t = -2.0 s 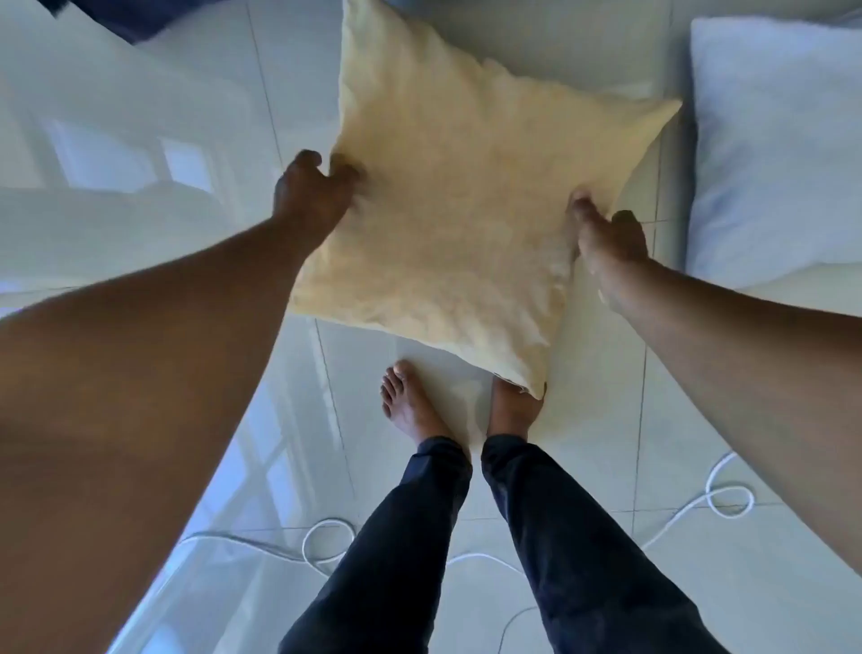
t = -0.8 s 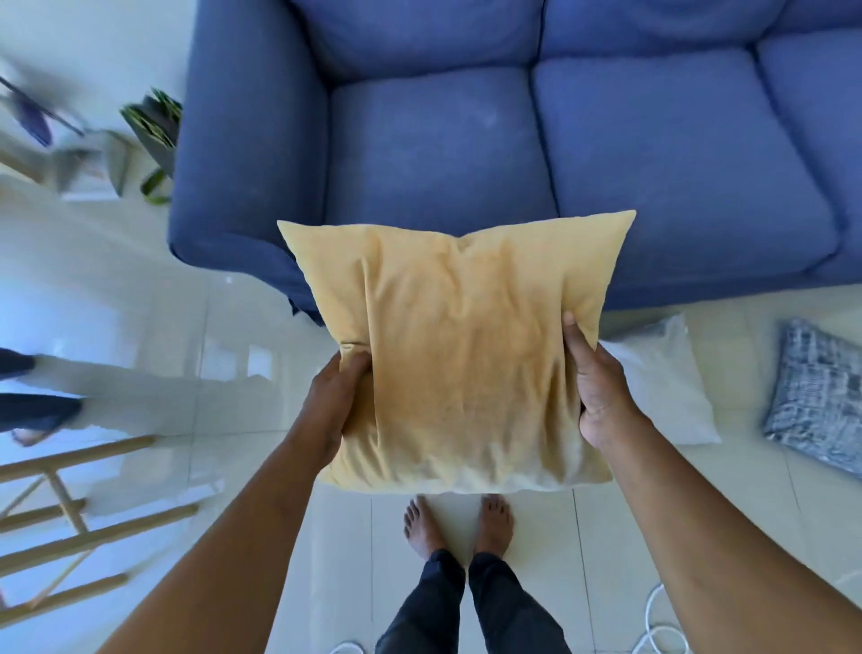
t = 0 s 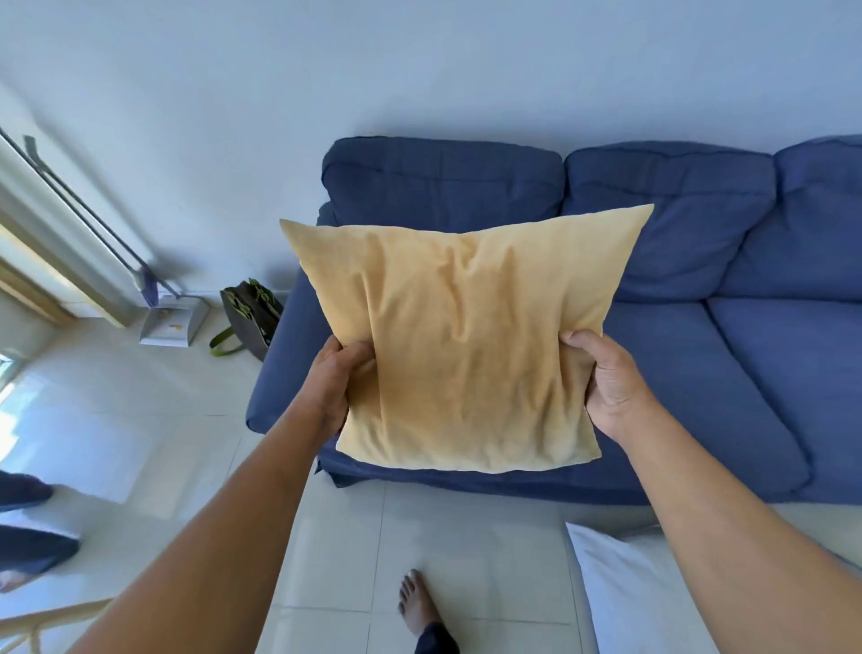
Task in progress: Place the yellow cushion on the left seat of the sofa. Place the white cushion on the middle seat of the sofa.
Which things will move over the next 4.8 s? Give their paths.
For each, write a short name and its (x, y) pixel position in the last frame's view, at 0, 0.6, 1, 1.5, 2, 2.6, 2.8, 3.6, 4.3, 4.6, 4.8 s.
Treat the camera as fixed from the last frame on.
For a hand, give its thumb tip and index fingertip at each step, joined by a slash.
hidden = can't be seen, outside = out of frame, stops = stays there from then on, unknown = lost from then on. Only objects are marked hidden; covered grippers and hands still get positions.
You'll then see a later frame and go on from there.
yellow cushion: (467, 347) (461, 295) (456, 279) (458, 279) (457, 282) (455, 283) (455, 281) (444, 287) stops
left hand: (376, 357)/(375, 339) (374, 272)/(373, 256) (394, 239)/(389, 230) (405, 244)/(399, 235) (398, 226)/(395, 225) (398, 205)/(391, 210) (394, 199)/(384, 212) (453, 219)/(437, 205) (678, 341)/(672, 301) (811, 457)/(808, 409) (837, 506)/(833, 461)
right hand: (556, 338)/(550, 326) (514, 284)/(519, 263) (505, 248)/(514, 237) (498, 245)/(505, 234) (505, 225)/(511, 226) (516, 211)/(519, 215) (519, 203)/(521, 212) (519, 233)/(544, 224) (730, 371)/(791, 373) outside outside

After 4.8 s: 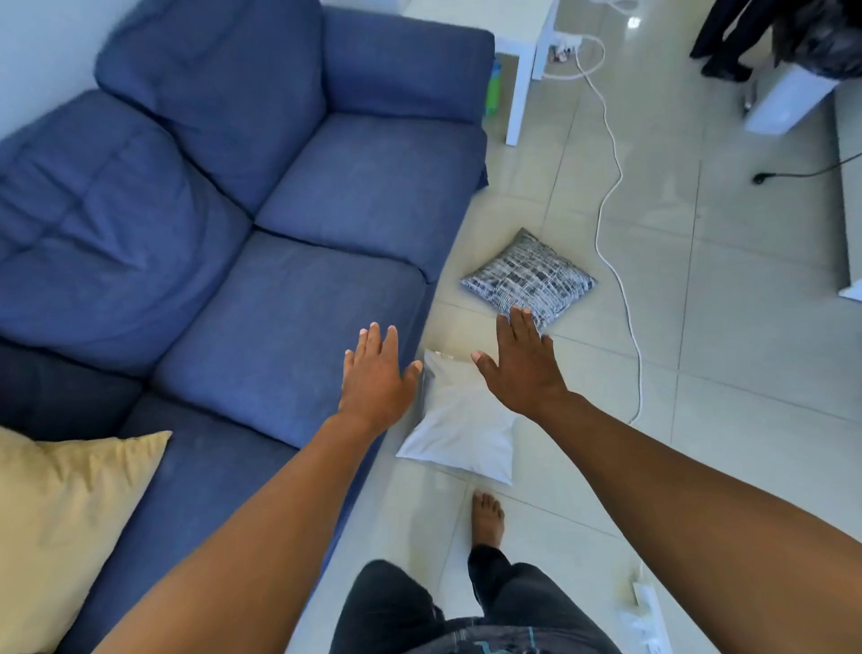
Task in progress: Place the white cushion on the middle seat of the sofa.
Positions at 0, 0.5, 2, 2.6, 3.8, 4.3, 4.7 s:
white cushion: (465, 418) (465, 418) (489, 382) (477, 317) (265, 273) (229, 289) (200, 290)
left hand: (414, 358)/(385, 325) (436, 377)/(419, 358) (456, 368)/(451, 365) (426, 310)/(417, 309) (187, 269)/(171, 271) (163, 277)/(143, 283) (141, 282)/(133, 294)
right hand: (481, 350)/(505, 318) (492, 369)/(513, 353) (525, 359)/(529, 368) (543, 283)/(548, 290) (239, 187)/(251, 193) (197, 201)/(203, 205) (184, 220)/(198, 221)

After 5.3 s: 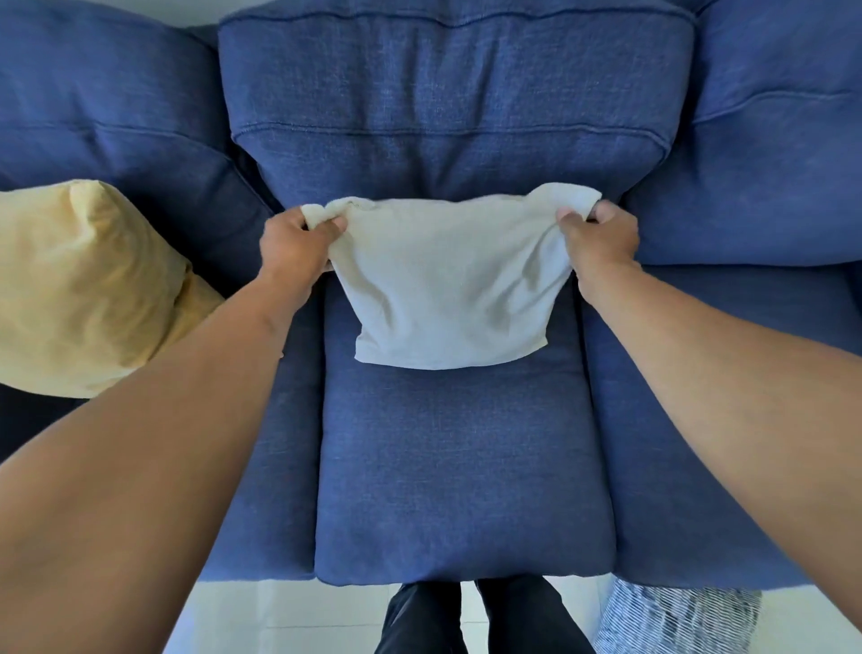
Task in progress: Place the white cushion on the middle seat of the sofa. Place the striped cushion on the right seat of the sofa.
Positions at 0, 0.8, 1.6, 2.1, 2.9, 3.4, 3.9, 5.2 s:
black and white striped cushion: (677, 623) (677, 623) (677, 623) (677, 623) (677, 623) (677, 623) outside outside
left hand: (338, 220)/(336, 219) (437, 298)/(433, 294) outside outside outside (720, 628)/(712, 601) outside/(744, 637) outside
right hand: (562, 207)/(567, 219) (600, 330)/(653, 308) outside outside outside outside outside outside

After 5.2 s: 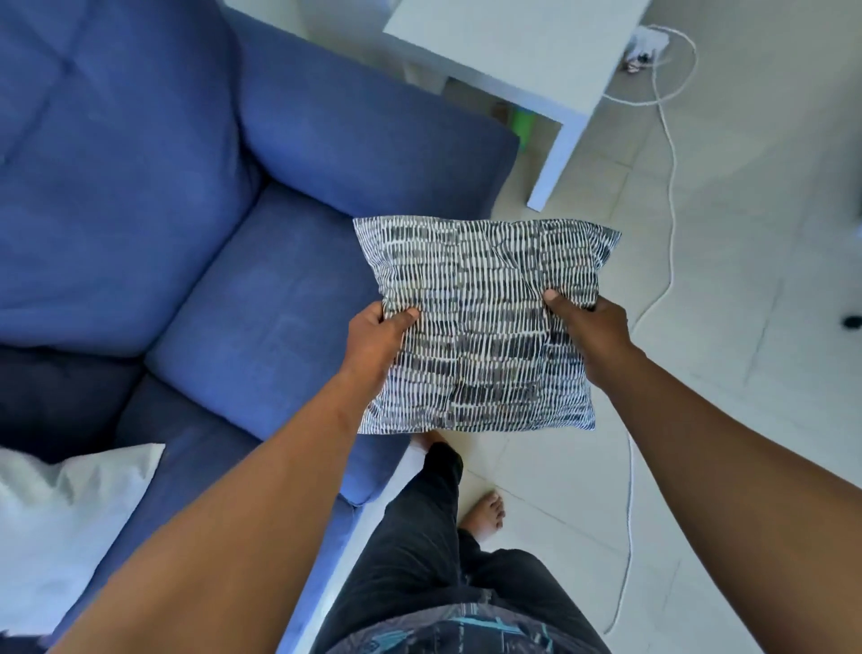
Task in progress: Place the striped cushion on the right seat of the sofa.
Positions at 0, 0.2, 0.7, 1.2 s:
black and white striped cushion: (481, 325) (432, 306) (306, 300) (245, 278)
left hand: (410, 312)/(409, 308) (335, 292)/(334, 290) (166, 306)/(178, 329) (146, 294)/(135, 304)
right hand: (541, 289)/(549, 294) (456, 243)/(468, 246) (249, 215)/(284, 213) (194, 190)/(214, 167)

